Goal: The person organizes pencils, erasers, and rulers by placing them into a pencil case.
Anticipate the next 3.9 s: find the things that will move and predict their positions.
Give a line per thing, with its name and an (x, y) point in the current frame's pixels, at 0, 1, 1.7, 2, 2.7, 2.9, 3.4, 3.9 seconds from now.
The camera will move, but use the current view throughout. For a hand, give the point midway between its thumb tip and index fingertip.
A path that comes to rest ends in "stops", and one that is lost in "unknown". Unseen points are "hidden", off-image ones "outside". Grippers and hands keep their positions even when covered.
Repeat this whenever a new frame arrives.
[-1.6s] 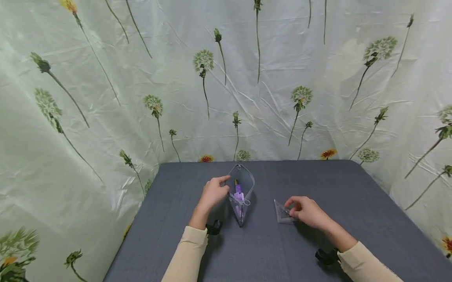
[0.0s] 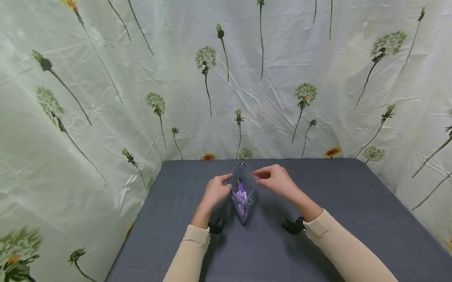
translucent mesh pencil case: (243, 193) (243, 195) (245, 193) (249, 196) (260, 207) (262, 209) stops
left hand: (229, 180) (230, 180) (233, 181) (238, 183) (255, 190) (263, 193) (271, 210) (268, 216)
right hand: (253, 179) (242, 184) (255, 173) (265, 173) (280, 187) (284, 192) (290, 201) (290, 206)

